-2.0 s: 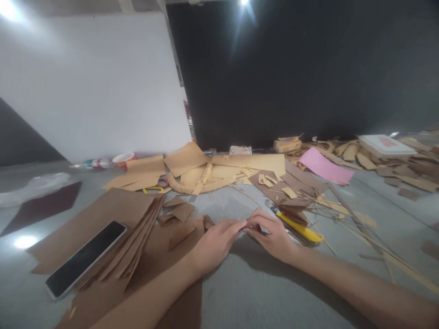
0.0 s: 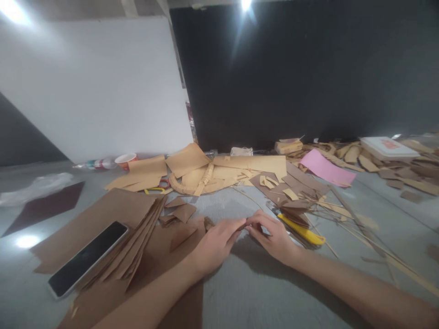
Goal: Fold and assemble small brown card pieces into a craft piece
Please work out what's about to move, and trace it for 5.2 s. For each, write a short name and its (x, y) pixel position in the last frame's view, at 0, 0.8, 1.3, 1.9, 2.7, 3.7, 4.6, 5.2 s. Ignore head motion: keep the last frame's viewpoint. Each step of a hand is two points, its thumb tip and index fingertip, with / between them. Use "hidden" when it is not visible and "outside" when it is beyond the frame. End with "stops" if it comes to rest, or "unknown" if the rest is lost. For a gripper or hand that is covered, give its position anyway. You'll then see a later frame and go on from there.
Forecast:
curved brown card strip: (237, 228) (238, 228) (238, 227) (237, 227) (236, 229) (232, 206) stops
left hand: (237, 234)/(245, 223) (238, 234)/(246, 224) (238, 233)/(245, 223) (238, 233)/(245, 222) (238, 234)/(246, 222) (231, 230)/(243, 218) (195, 230)/(205, 228) (186, 233)/(194, 237)
right hand: (249, 226)/(246, 229) (248, 227)/(249, 234) (249, 226)/(249, 233) (248, 226)/(248, 231) (248, 237)/(246, 233) (245, 235)/(247, 242) stops

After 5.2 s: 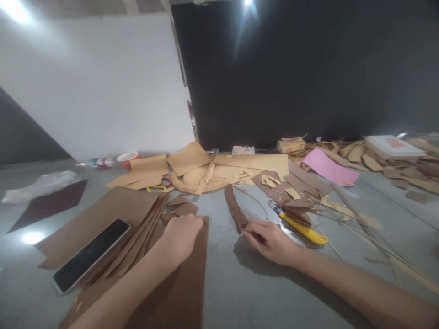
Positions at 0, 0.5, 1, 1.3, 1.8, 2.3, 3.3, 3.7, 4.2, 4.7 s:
small brown card piece: hidden (253, 247) (250, 240) (248, 239) (246, 243) (244, 244) (238, 233) (238, 231) (238, 229) (236, 228)
left hand: (188, 231)/(196, 235) (247, 237)/(258, 226) (244, 231)/(248, 220) (243, 231)/(246, 220) (244, 225)/(241, 235) (242, 224)/(239, 234) (232, 214)/(230, 222) (233, 216)/(231, 223) (234, 215)/(231, 224) (230, 214)/(228, 222)
right hand: (246, 235)/(246, 241) (249, 228)/(245, 235) (248, 230)/(258, 235) (248, 229)/(257, 235) (247, 232)/(252, 237) (247, 235)/(253, 238) (249, 240)/(232, 230) (246, 240)/(231, 229) (245, 241)/(233, 236) (247, 240)/(234, 239)

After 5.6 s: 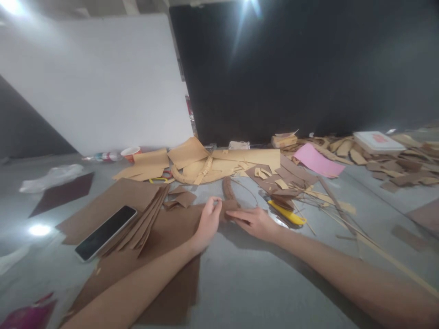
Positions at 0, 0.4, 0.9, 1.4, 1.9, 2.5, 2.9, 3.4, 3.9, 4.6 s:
curved brown card strip: (228, 193) (230, 198) (230, 199) (231, 202) (229, 202) (229, 200) stops
small brown card piece: (228, 208) (228, 215) stops
left hand: (221, 202)/(222, 205) (223, 205)/(225, 209) (223, 206)/(224, 209) (223, 208)/(223, 211) (229, 211)/(227, 212) (239, 224)/(234, 218) (235, 218)/(230, 224) (237, 221)/(229, 222) (235, 218)/(228, 222) (235, 218)/(230, 219)
right hand: (236, 219)/(226, 215) (233, 223)/(223, 218) (231, 226)/(222, 219) (230, 229)/(222, 221) (235, 216)/(235, 220) (234, 215)/(236, 206) (235, 214)/(236, 208) (236, 211)/(236, 209) (235, 211)/(234, 208) (232, 219)/(234, 214)

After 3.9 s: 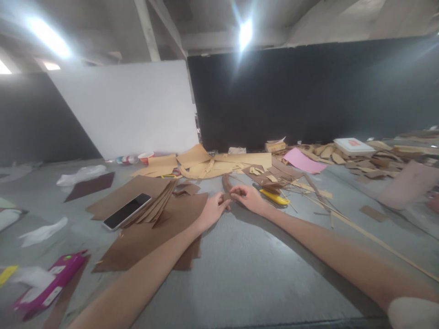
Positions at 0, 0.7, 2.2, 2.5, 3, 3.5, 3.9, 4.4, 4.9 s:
left hand: (231, 200)/(226, 205) (231, 198)/(227, 203) (226, 195)/(226, 202) (227, 209)/(235, 205) (227, 209)/(235, 205) (227, 208)/(234, 205) (227, 208)/(234, 205) (226, 208)/(234, 205) (219, 210)/(233, 208)
right hand: (231, 195)/(231, 195) (228, 200)/(231, 199) (233, 192)/(238, 202) (232, 198)/(234, 203) (233, 198)/(233, 198) (238, 199)/(234, 199) (239, 199)/(234, 200) (239, 200)/(231, 203) (239, 202)/(231, 204)

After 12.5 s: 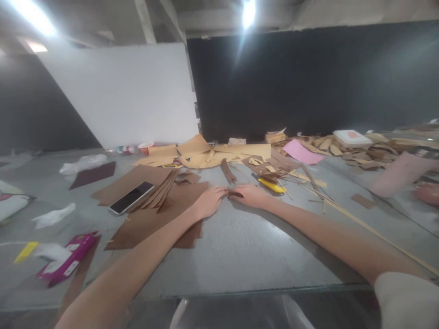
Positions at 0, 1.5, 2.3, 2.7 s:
right hand: (230, 197)/(229, 196) (234, 192)/(236, 194) stops

